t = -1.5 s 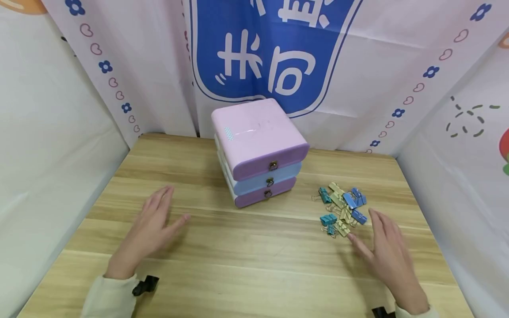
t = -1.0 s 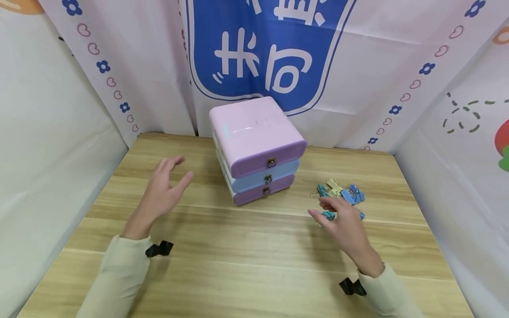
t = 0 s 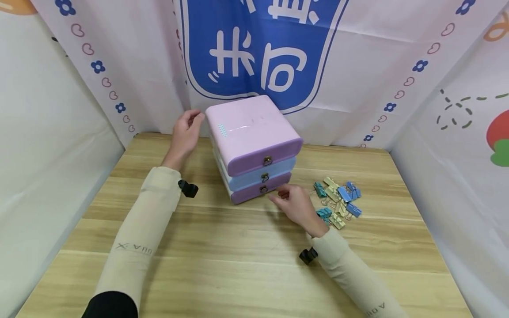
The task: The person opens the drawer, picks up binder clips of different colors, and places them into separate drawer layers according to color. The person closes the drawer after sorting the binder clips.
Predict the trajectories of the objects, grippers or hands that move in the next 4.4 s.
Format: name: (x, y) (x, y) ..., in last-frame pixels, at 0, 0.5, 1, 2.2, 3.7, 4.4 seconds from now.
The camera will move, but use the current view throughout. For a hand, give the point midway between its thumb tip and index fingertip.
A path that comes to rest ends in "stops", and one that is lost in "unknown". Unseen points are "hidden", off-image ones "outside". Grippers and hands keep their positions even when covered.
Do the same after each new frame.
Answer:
purple plastic drawer: (261, 188) (261, 188) (261, 188) (263, 191) (271, 207) (272, 208)
left hand: (194, 112) (205, 103) (208, 104) stops
right hand: (264, 193) (258, 192) (257, 192) (259, 197) (270, 223) (275, 226)

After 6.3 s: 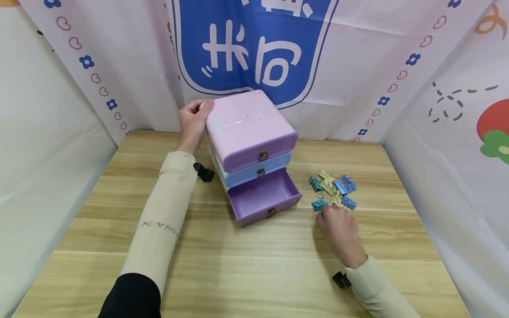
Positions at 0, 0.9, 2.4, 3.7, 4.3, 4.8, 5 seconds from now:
small teal binder clip: hidden (314, 204) (279, 191) (273, 192) stops
right hand: (316, 216) (311, 202) (273, 192) (294, 185) (309, 199) (313, 206) (313, 207)

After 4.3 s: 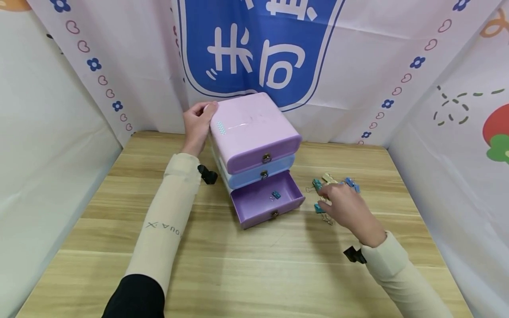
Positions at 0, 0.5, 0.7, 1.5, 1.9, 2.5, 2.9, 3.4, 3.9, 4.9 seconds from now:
large teal binder clip: (319, 208) (319, 208) (322, 208) (320, 207) (320, 208) (317, 199) (308, 191) (292, 188) (275, 192) (261, 201)
right hand: (312, 201) (316, 209) (316, 209) (318, 208) (316, 205) (314, 196) (304, 190) (287, 185) (271, 187) (254, 195)

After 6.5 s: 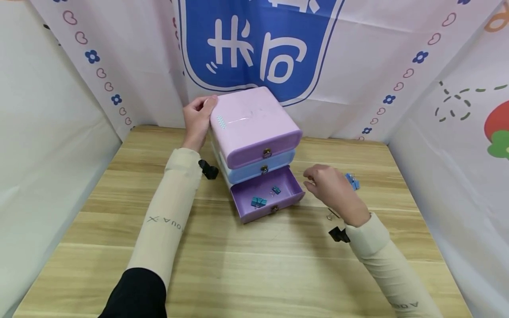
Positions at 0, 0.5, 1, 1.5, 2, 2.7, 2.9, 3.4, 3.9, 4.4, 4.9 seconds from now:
large teal binder clip: (319, 181) (319, 181) (315, 178) (314, 179) (313, 180) (309, 174) (304, 174) (288, 181) (285, 186) (281, 185) (274, 180)
right hand: (298, 181) (308, 180) (309, 180) (306, 180) (308, 174) (306, 169) (302, 168) (287, 176) (284, 179) (279, 178) (274, 176)

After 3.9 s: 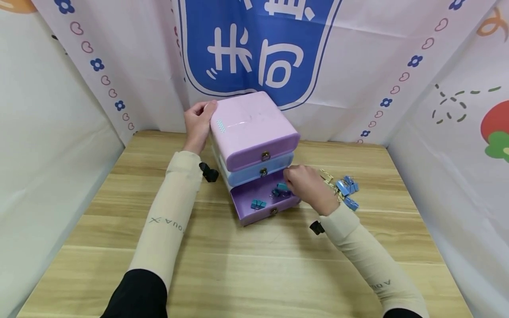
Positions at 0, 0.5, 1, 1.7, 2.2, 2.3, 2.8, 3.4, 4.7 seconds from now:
large teal binder clip: (283, 187) (279, 186) (273, 182) stops
right hand: (283, 181) (278, 180) (273, 178) (277, 184) (280, 198) (280, 203) (271, 215) (266, 217) (265, 205)

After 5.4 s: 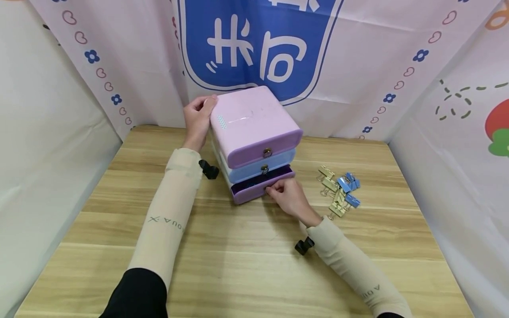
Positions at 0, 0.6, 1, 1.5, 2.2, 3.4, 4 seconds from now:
right hand: (261, 193) (259, 187) (257, 184) (257, 183) (258, 174) (259, 176) (262, 181)

